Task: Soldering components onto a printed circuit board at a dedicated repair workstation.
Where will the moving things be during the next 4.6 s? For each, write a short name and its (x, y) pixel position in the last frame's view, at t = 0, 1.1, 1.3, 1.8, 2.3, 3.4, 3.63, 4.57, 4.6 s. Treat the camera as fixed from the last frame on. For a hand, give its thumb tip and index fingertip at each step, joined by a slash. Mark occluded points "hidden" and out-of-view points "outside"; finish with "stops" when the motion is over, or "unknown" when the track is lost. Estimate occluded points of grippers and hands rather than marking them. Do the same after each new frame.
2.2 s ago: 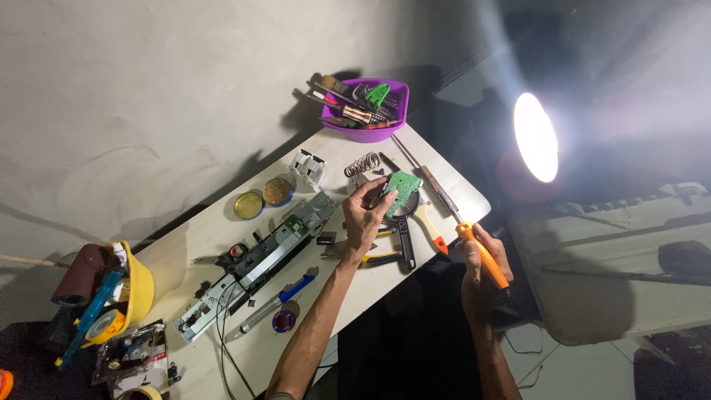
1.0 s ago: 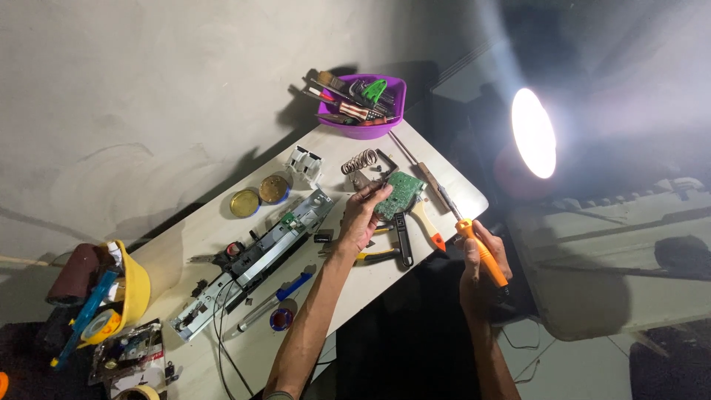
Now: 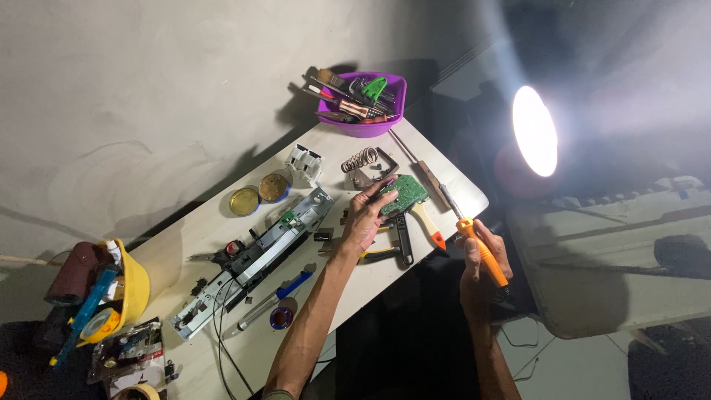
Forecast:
orange-handled soldering iron: (469, 232) (457, 233) (452, 235) (447, 236) (446, 237) (442, 235) stops
left hand: (399, 193)/(393, 175) (398, 188)/(390, 189) (401, 187)/(393, 189) (405, 188)/(395, 192) (402, 189)/(392, 194) stops
right hand: (470, 238)/(478, 221) (458, 242)/(466, 226) (451, 242)/(459, 227) (448, 243)/(454, 228) (447, 242)/(453, 229) (442, 242)/(446, 228) stops

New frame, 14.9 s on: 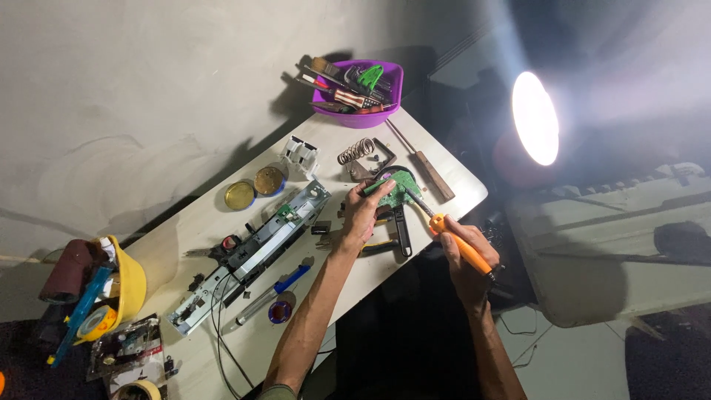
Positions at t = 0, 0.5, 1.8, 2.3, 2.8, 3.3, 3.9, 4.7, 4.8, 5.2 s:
orange-handled soldering iron: (442, 227) (441, 226) (441, 226) (441, 226) (441, 225) (453, 224) (461, 226) (457, 226) stops
right hand: (445, 233)/(449, 218) (443, 233)/(448, 217) (442, 232)/(447, 217) (443, 232)/(448, 217) (442, 232)/(447, 217) (458, 231)/(462, 216) (468, 234)/(473, 217) (463, 234)/(467, 218) (464, 234)/(468, 218) (456, 234)/(461, 220)

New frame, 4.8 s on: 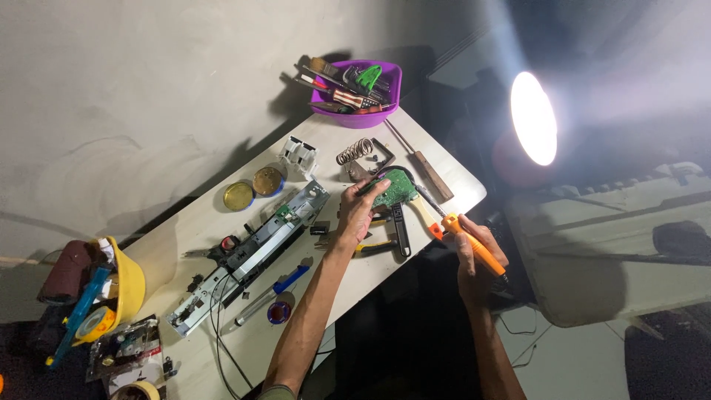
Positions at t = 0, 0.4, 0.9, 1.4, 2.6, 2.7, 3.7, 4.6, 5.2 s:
orange-handled soldering iron: (455, 226) (452, 228) (450, 228) (443, 229) stops
right hand: (462, 234)/(466, 218) (454, 234)/(459, 220) (454, 235)/(458, 221) (446, 235)/(448, 221) stops

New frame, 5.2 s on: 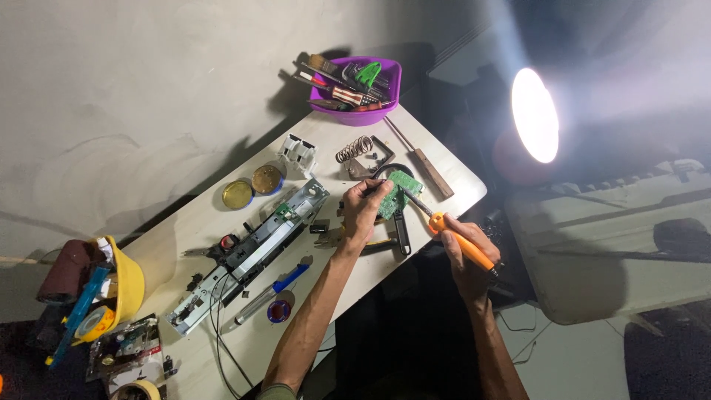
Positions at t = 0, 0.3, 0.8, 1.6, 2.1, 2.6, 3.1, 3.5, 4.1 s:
orange-handled soldering iron: (442, 224) (446, 225) (444, 226) (463, 227) (450, 229) (446, 227) stops
right hand: (446, 231)/(448, 217) (453, 230)/(454, 215) (449, 231)/(451, 217) (471, 233)/(473, 214) (456, 234)/(457, 218) (449, 231)/(452, 217) stops

